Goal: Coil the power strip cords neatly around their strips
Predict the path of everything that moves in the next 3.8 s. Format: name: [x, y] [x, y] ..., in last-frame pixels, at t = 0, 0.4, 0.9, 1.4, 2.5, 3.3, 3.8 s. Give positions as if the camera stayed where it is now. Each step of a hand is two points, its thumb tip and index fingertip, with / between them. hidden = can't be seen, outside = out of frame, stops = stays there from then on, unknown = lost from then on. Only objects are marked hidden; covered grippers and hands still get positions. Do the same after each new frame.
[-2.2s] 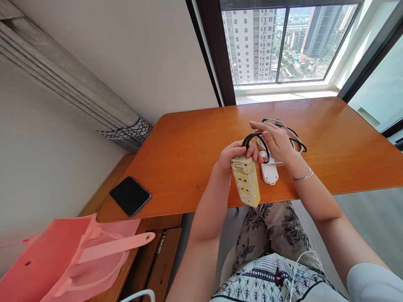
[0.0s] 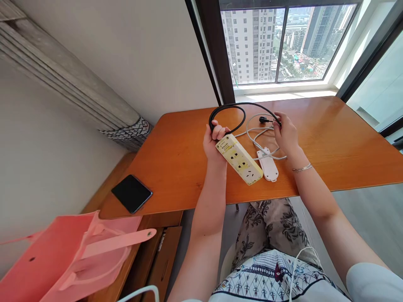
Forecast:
left hand: [207, 119]/[216, 125] [199, 118]/[209, 124] [207, 117]/[218, 123] [216, 116]/[225, 126] [201, 120]/[209, 127] [203, 120]/[210, 127] [204, 118]/[213, 127]
right hand: [274, 123]/[272, 113] [266, 128]/[260, 118] [256, 139]/[250, 133] [253, 142]/[247, 139] [300, 109]/[296, 104] [291, 118]/[288, 120] [280, 115]/[275, 113]

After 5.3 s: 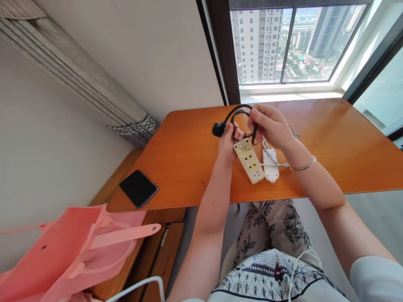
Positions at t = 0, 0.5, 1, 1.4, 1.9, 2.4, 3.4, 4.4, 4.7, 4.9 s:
yellowed power strip with black cord: [249, 160] [255, 167] [253, 173] [247, 175] [249, 160] [248, 160] [250, 160] [256, 165] [254, 166] [253, 165]
left hand: [231, 118]/[236, 127] [246, 120]/[248, 132] [240, 120]/[247, 135] [233, 121]/[239, 137] [217, 115]/[229, 129] [218, 114]/[229, 128] [220, 114]/[232, 129] [232, 116]/[241, 132] stops
right hand: [247, 109]/[251, 122] [246, 94]/[246, 106] [262, 109]/[259, 111] [273, 112]/[263, 117] [259, 137]/[256, 127] [263, 131]/[260, 122] [257, 137]/[254, 133] [264, 122]/[268, 122] [267, 121]/[269, 122] [274, 115]/[268, 121]

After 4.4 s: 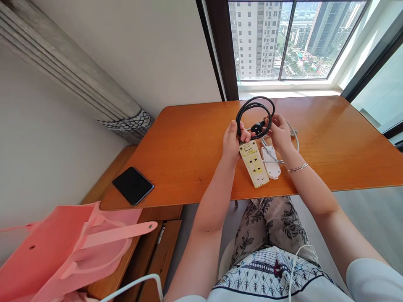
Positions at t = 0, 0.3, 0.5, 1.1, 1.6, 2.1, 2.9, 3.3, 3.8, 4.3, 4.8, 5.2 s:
yellowed power strip with black cord: [254, 163] [252, 163] [250, 162] [253, 163] [254, 163] [248, 156] [251, 159] [246, 157] [234, 147] [247, 127] [262, 124] [272, 122]
left hand: [229, 112]/[239, 128] [230, 111]/[239, 128] [228, 111]/[237, 127] [236, 113]/[242, 128] [235, 112]/[242, 128] [219, 110]/[229, 125] [224, 110]/[233, 127] [212, 112]/[222, 125] [179, 111]/[199, 124] [195, 110]/[210, 123] [223, 116]/[231, 128] [236, 118]/[244, 132]
right hand: [263, 119]/[267, 118] [265, 118]/[267, 119] [273, 111]/[267, 118] [264, 119]/[264, 116] [257, 126]/[262, 124] [255, 140]/[252, 133] [258, 124]/[255, 126] [264, 119]/[252, 126] [247, 160]/[238, 146] [267, 126]/[262, 111] [275, 113]/[251, 123] [285, 107]/[266, 120]

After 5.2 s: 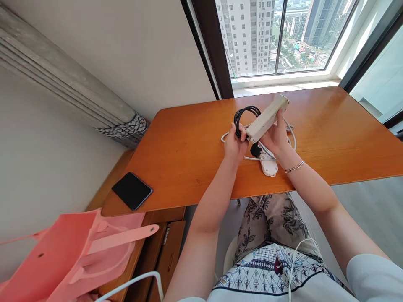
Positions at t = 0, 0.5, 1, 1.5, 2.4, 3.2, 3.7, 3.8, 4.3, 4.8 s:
yellowed power strip with black cord: [266, 118] [268, 120] [264, 123] [262, 123] [265, 115] [273, 108] [317, 104] [322, 103] [314, 108] [313, 109]
left hand: [229, 116]/[238, 131] [253, 123]/[251, 130] [244, 125]/[244, 131] [238, 127]/[240, 132] [246, 128]/[243, 131] [251, 129]/[248, 126] [254, 134]/[251, 128] [255, 135]/[252, 129] [259, 139]/[255, 131] [260, 140]/[257, 131]
right hand: [279, 103]/[261, 116] [275, 102]/[267, 114] [267, 106]/[262, 117] [265, 108]/[258, 125] [263, 107]/[262, 121] [272, 108]/[271, 110] unknown

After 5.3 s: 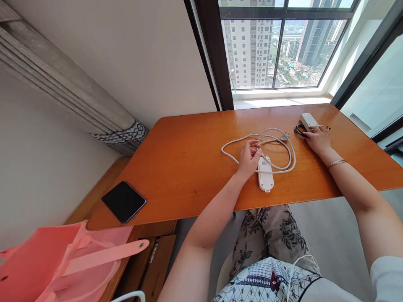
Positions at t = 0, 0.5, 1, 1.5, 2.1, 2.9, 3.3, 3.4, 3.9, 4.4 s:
white power strip with white cord: [265, 174] [265, 174] [265, 174] [265, 174] [263, 165] [276, 143] [288, 137] [286, 138] [287, 144] [275, 147]
left hand: [260, 151]/[258, 143] [260, 150]/[259, 144] [254, 147]/[253, 142] [270, 170]/[268, 162] [256, 164]/[258, 161] [259, 167]/[263, 159] [262, 163]/[259, 163] [255, 158]/[254, 159] [212, 138]/[210, 130] [198, 138]/[193, 129]
right hand: [305, 137]/[301, 134] [308, 130]/[304, 128] [274, 131]/[271, 127] [277, 139]/[278, 134] [288, 127]/[290, 128] [305, 130]/[301, 129] [302, 138]/[297, 131] [302, 138]/[298, 129] [296, 130]/[296, 125] [274, 139]/[278, 144]

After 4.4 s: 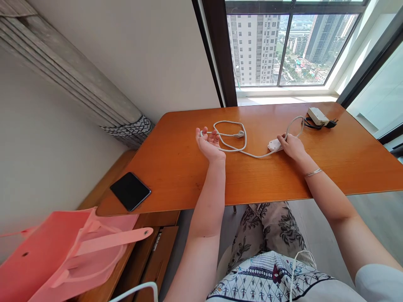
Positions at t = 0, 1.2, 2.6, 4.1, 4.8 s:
white power strip with white cord: [277, 144] [276, 146] [287, 139] [283, 140] [283, 140]
left hand: [201, 133]/[196, 124] [234, 133]/[235, 128] [260, 147]/[268, 142] [243, 127]/[244, 132] [203, 125]/[210, 129]
right hand: [276, 136]/[280, 142] [277, 137]/[272, 139] [267, 145]/[265, 139] [249, 169]/[242, 154] [258, 157]/[253, 153]

